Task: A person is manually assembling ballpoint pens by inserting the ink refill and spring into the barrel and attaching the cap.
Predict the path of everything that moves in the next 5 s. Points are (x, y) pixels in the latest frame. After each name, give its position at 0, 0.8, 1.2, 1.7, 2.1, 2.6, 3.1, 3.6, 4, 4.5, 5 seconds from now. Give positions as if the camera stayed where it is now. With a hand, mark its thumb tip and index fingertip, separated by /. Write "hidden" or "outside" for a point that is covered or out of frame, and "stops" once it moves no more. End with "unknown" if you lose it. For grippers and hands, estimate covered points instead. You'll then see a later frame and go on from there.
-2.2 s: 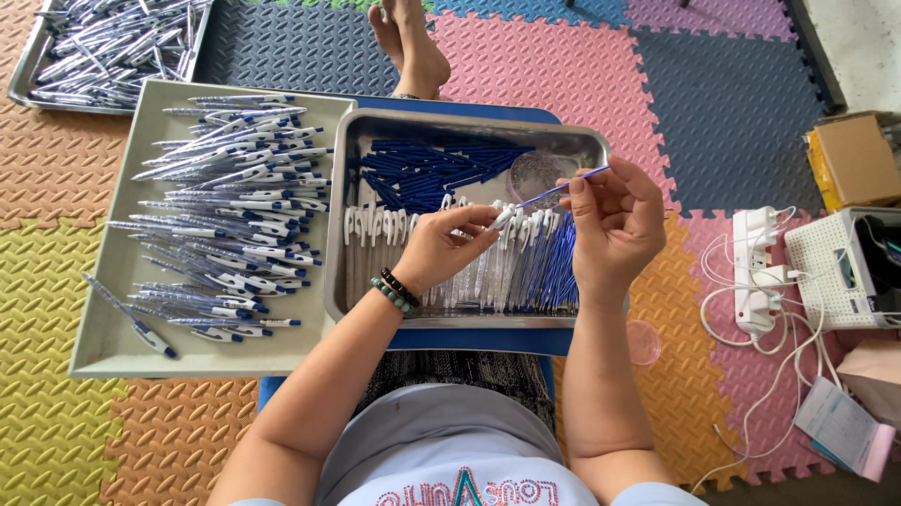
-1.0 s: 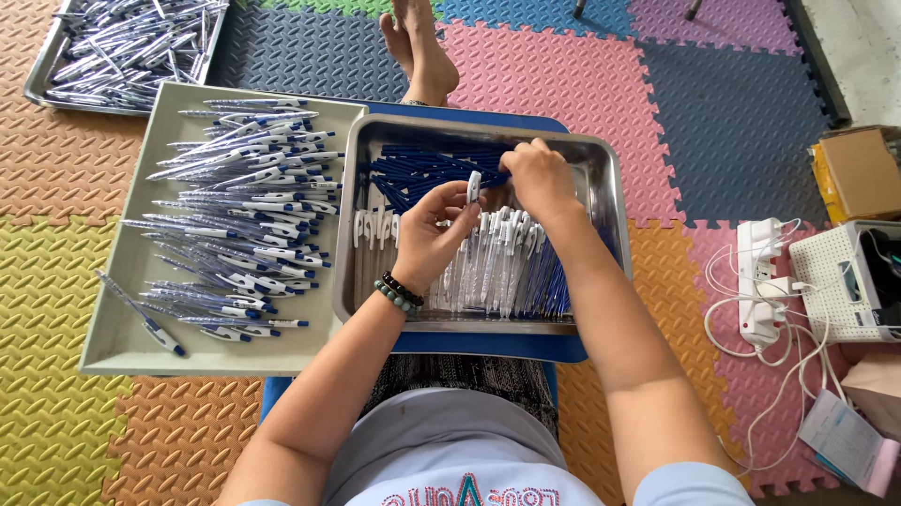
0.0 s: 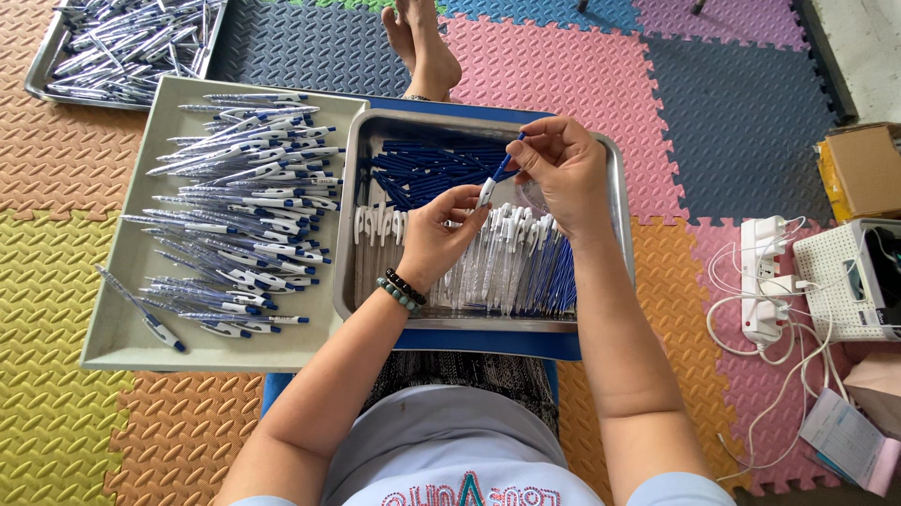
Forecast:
clear pen barrel with white clip: (483, 197) (491, 199) (491, 196) (491, 196) (493, 196) (492, 197) (496, 201) (495, 204) stops
dark blue pen plunger cap: (507, 159) (512, 179) (512, 165) (503, 174) (505, 174) (506, 177) (502, 179) hidden hidden hidden hidden
left hand: (485, 209)/(481, 187) (486, 213)/(487, 194) (491, 211)/(490, 190) (494, 211)/(491, 192) (494, 212)/(492, 190) (492, 213)/(491, 192) (498, 227)/(497, 192) (489, 226)/(496, 192) (491, 229)/(496, 193) stops
right hand: (511, 141)/(524, 131) (504, 186)/(505, 170) (506, 156)/(517, 139) (512, 160)/(511, 148) (508, 161)/(510, 148) (506, 161)/(510, 153) (499, 172)/(502, 174) (507, 179)/(514, 185) stops

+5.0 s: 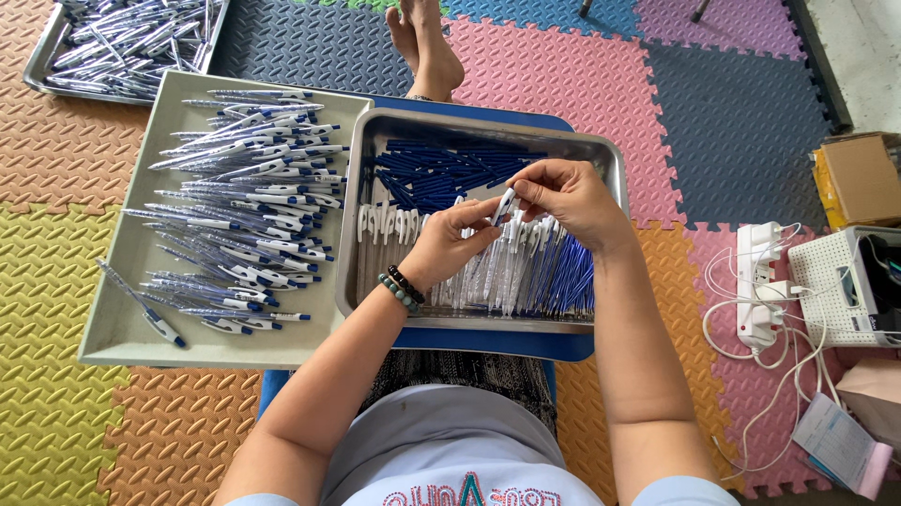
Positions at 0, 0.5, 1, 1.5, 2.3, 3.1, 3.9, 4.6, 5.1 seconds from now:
left hand: (497, 232)/(503, 197) (499, 238)/(503, 202) (501, 251)/(509, 201) (502, 249)/(509, 198) (502, 248)/(509, 200) (501, 250)/(509, 203) (504, 250)/(510, 201) (489, 234)/(500, 183) (229, 179)/(253, 155)
right hand: (513, 184)/(514, 184) (512, 186)/(525, 193) (516, 179)/(524, 184) (519, 179)/(522, 181) (515, 178)/(524, 188) (516, 178)/(531, 191) (524, 181)/(528, 189) (540, 170)/(535, 159) (564, 179)/(563, 174)

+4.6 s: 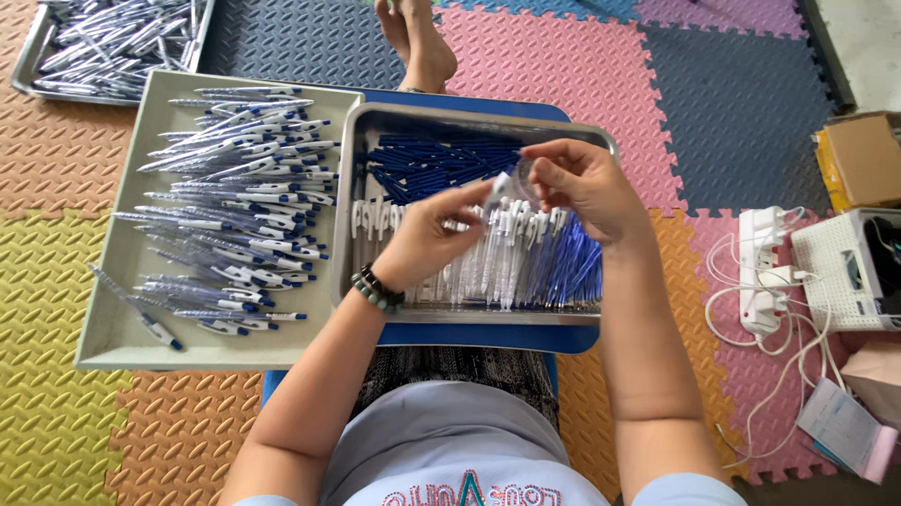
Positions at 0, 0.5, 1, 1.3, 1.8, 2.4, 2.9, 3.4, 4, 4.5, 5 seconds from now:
clear pen barrel with white clip: hidden hidden hidden hidden (491, 219) (493, 190) (503, 195) (510, 197) (506, 193) (508, 193) (515, 204)
small metal spring: hidden hidden hidden hidden hidden (547, 159) (533, 156) (519, 176) hidden hidden hidden
left hand: (483, 230)/(492, 177) (218, 180)/(242, 155) (427, 212)/(428, 206) (489, 256)/(461, 238) (502, 242)/(486, 232) (492, 208)/(491, 189) (498, 213)/(502, 194) (501, 214)/(507, 192) (500, 211)/(506, 189) (500, 211)/(507, 190) (508, 219)/(517, 198)
right hand: (532, 162)/(528, 152) (558, 171)/(557, 166) (548, 186)/(547, 181) (537, 193)/(538, 190) (533, 191)/(534, 182) (547, 162)/(546, 154) (539, 148)/(548, 143) (516, 168)/(527, 159) (539, 244)/(549, 249) (540, 265)/(549, 269) (593, 162)/(653, 124)

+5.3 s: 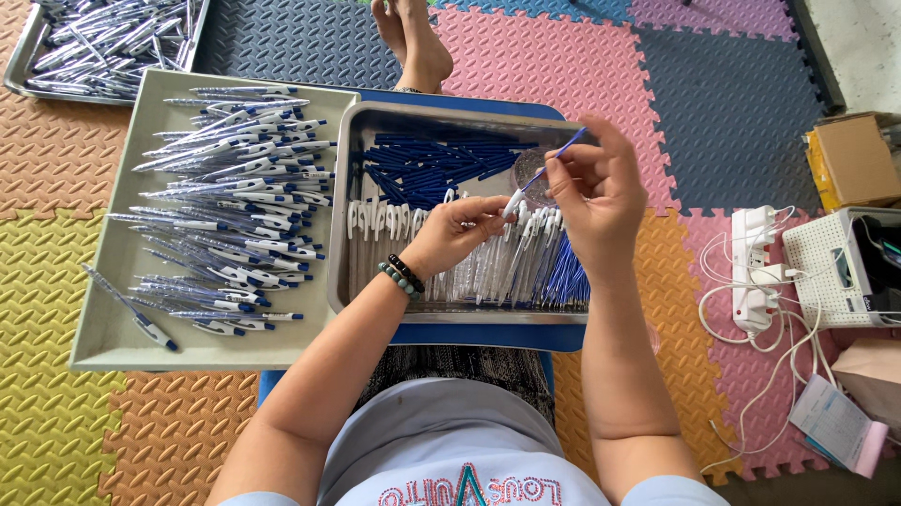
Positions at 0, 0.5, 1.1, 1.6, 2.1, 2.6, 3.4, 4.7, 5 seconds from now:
clear pen barrel with white clip: (511, 205) (496, 187) (462, 165) (471, 171) (486, 182) (492, 183) (490, 177) (485, 169) (340, 131)
dark blue pen plunger cap: hidden hidden hidden (493, 138) (506, 168) (511, 152) (498, 155) (498, 146) (374, 126)
left hand: (505, 219)/(514, 198) (492, 205)/(499, 179) (458, 180)/(464, 157) (465, 187)/(470, 167) (477, 196)/(484, 178) (487, 203)/(491, 181) (484, 197)/(488, 175) (480, 189)/(480, 164) (322, 139)/(339, 125)
right hand: (557, 162)/(591, 120) (528, 144)/(521, 141) (492, 177)/(490, 165) (496, 140)/(498, 134) (509, 160)/(508, 154) (509, 138)/(514, 120) (501, 150)/(500, 145) (512, 153)/(509, 141) (547, 157)/(544, 146)

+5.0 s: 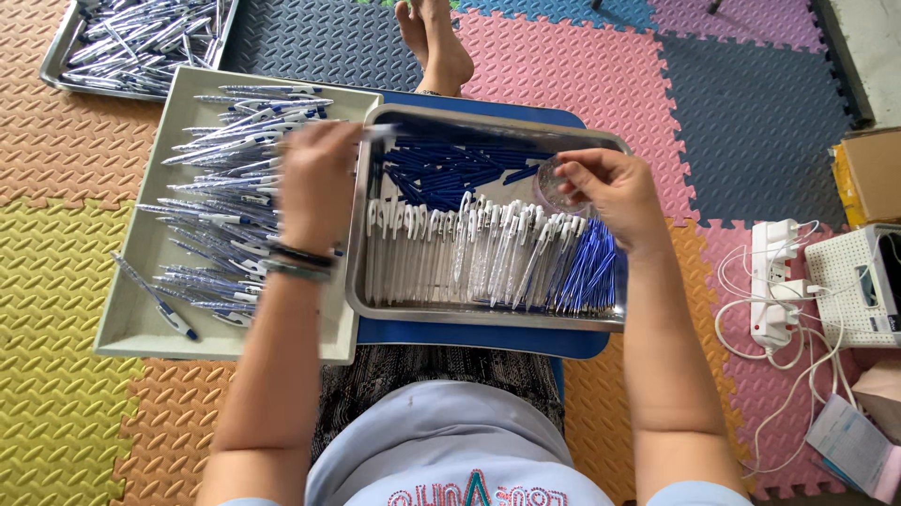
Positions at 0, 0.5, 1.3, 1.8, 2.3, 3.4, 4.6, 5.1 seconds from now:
clear pen barrel with white clip: hidden hidden hidden (468, 215) (488, 210) (498, 212) stops
thin blue ink refill: hidden hidden hidden hidden hidden hidden (567, 187) (515, 207)
left hand: (346, 141)/(363, 128) (321, 137)/(333, 120) (469, 238)/(460, 215) (479, 238)/(467, 209) (491, 227)/(490, 193) (503, 228)/(500, 197) (505, 238)/(505, 210) (504, 234)/(503, 205)
right hand: (567, 166)/(563, 154) (582, 189)/(584, 182) (569, 198)/(570, 192) (565, 195)/(569, 193) (560, 173)/(563, 159) (597, 222)/(600, 225) (593, 174)/(618, 165) (512, 197)/(515, 194)

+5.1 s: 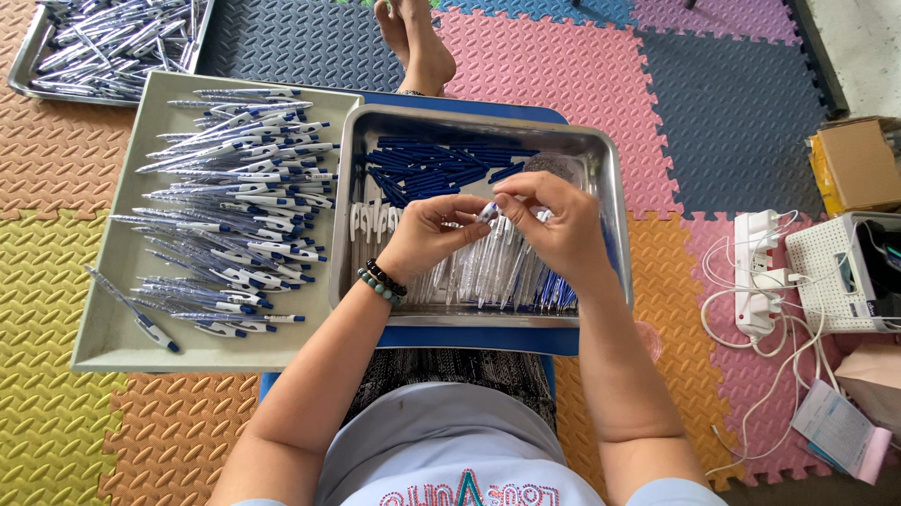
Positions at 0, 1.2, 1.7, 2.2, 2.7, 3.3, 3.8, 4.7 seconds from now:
clear pen barrel with white clip: (487, 212) (460, 188) (467, 195) (469, 195) (470, 191) (480, 191) (479, 194) (317, 145)
left hand: (488, 233)/(486, 203) (469, 201)/(460, 170) (472, 209)/(468, 178) (473, 210)/(467, 180) (471, 209)/(467, 180) (477, 221)/(475, 176) (478, 220)/(476, 177) (305, 169)/(326, 139)
right hand: (494, 195)/(497, 192) (479, 177)/(486, 161) (483, 158)/(489, 147) (486, 158)/(485, 147) (478, 163)/(483, 155) (490, 160)/(488, 161) (487, 167)/(488, 170) (554, 175)/(554, 167)

